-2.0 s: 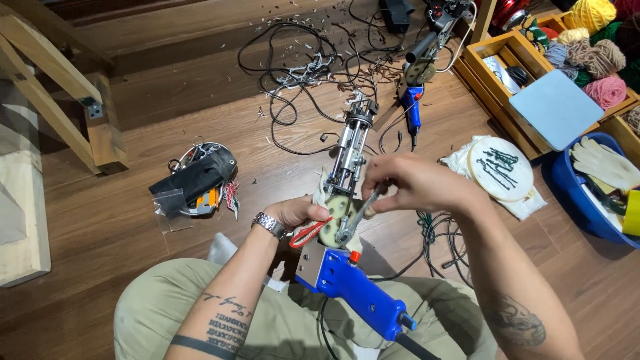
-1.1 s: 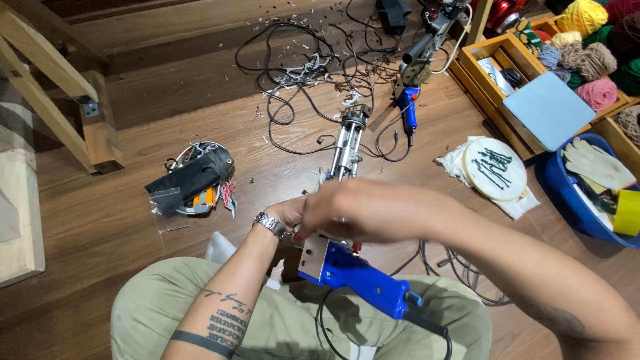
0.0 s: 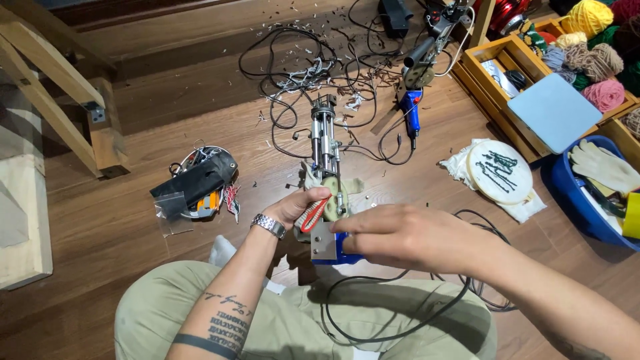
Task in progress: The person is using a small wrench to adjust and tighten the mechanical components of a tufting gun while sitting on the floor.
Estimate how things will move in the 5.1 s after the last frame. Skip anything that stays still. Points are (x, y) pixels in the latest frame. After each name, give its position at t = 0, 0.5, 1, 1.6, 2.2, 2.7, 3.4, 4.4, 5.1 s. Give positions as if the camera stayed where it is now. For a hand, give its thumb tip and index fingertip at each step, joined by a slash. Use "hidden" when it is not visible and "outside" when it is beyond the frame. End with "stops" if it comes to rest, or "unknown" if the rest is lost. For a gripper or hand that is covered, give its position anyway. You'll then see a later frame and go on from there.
small silver wrench: (343, 210) (368, 198) (361, 207) (368, 214) (371, 211) (364, 201) hidden (367, 203) (372, 211)
white work glove with red cuff: (312, 208) (310, 206) (306, 206) (308, 207) (311, 213) (309, 215) (316, 193) (306, 210) (309, 210)
left hand: (326, 197)/(329, 200) (321, 192)/(327, 194) (319, 194)/(329, 187) (317, 198)/(325, 189) (320, 207)/(327, 191) (327, 205)/(337, 194) (324, 214)/(332, 210) (319, 199)/(332, 189) (310, 205)/(317, 193)
right hand: (362, 247)/(348, 247) (391, 191)/(387, 188) (374, 205)/(372, 204) (382, 217)/(381, 215) (391, 209)/(390, 207) (383, 187)/(385, 179) (310, 263)/(301, 265) (393, 196)/(388, 206) (397, 211)/(396, 220)

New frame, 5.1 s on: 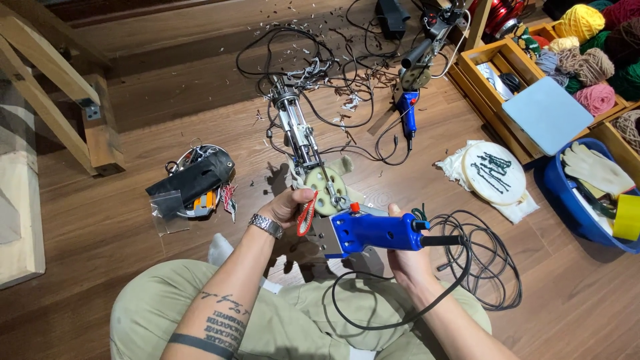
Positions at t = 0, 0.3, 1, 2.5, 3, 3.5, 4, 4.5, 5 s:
tufting gun with blue handle: (326, 193) (326, 194) (324, 198) (326, 198) (321, 192) (323, 194) (331, 211) (333, 224) (331, 209)
small silver wrench: (368, 209) (367, 209) (364, 199) (362, 177) (363, 200) (361, 191) (329, 192) (316, 195) (345, 193)
white work glove with red cuff: (305, 209) (305, 209) (301, 213) (303, 211) (299, 209) (300, 210) (303, 218) (300, 229) (304, 218)
left hand: (307, 204)/(313, 192) (306, 204)/(314, 192) (311, 204)/(322, 194) (313, 204)/(325, 193) (306, 200)/(315, 185) (313, 198)/(325, 184) (322, 202)/(338, 204) (324, 206)/(334, 202) (321, 202)/(339, 200)
right hand: (393, 209)/(392, 218) (391, 203)/(389, 212) (388, 180)/(386, 185) (389, 158)/(387, 167) (388, 190)/(386, 201) (381, 173)/(379, 181) (313, 173)/(310, 154) (309, 217)/(312, 191) (337, 172)/(343, 160)

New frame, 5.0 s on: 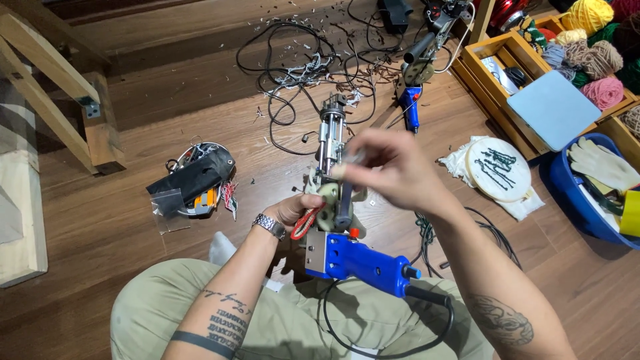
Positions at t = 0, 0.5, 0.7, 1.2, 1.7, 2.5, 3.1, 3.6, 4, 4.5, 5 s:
tufting gun with blue handle: (333, 209) (324, 192) (323, 190) (325, 191) (332, 210) (333, 206) (326, 194) (327, 190) (328, 197) (333, 180) (328, 202)
small silver wrench: (346, 195) (368, 196) (367, 202) (365, 198) (340, 190) (356, 200) (367, 205) (369, 202) (365, 188) (298, 242) (347, 220)
left hand: (322, 202)/(341, 200) (313, 192)/(326, 183) (312, 196)/(323, 183) (314, 198)/(325, 181) (327, 207)/(342, 195) (322, 202)/(335, 202) (314, 194)/(328, 186) (308, 202)/(317, 194) (317, 200)/(330, 189) (323, 202)/(337, 206) (325, 192)/(339, 201)
right hand: (337, 173)/(344, 161) (393, 181)/(390, 198) (389, 189)/(388, 204) (386, 180)/(387, 196) (323, 165)/(329, 158) (346, 188)/(345, 176) (391, 191)/(385, 202) (390, 193)/(386, 200) (383, 161)/(380, 167) (300, 256)/(289, 245) (342, 240)/(334, 229)

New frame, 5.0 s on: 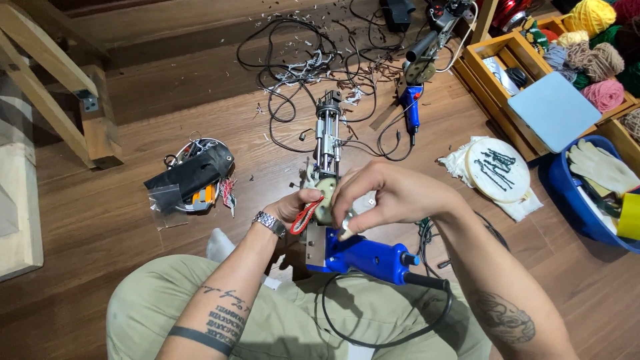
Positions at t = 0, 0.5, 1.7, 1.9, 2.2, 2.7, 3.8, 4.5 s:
small silver wrench: (346, 221) (364, 193) (383, 179) (378, 183) (374, 185) (369, 184) (368, 195) (367, 197)
left hand: (324, 192)/(338, 201) (316, 183)/(331, 187) (325, 182)/(337, 181) (321, 183)/(334, 182) (321, 185)/(333, 183) (326, 185)/(338, 185) (333, 191)/(332, 197) (334, 192)/(334, 196)
right hand: (340, 241)/(333, 230) (367, 200)/(375, 188) (404, 165)/(395, 160) (401, 170)/(393, 166) (394, 176)/(388, 170) (385, 171)/(377, 181) (384, 195)/(386, 193) (374, 193)/(392, 199)

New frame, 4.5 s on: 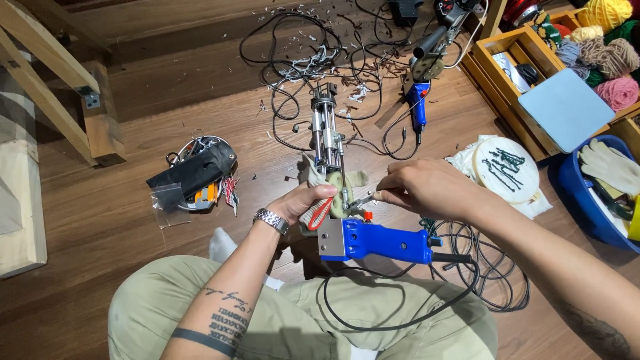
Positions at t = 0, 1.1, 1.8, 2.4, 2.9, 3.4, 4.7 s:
left hand: (337, 192)/(336, 196) (345, 194)/(340, 187) (340, 195)/(334, 186) (346, 197)/(339, 187) (349, 197)/(340, 186) (348, 196)/(340, 185) (355, 198)/(342, 191)
right hand: (378, 194)/(397, 201) (381, 208)/(380, 205) (381, 205)/(383, 207) (378, 209)/(378, 211) (380, 206)/(386, 219) (381, 202)/(390, 219) (355, 216)/(358, 215)

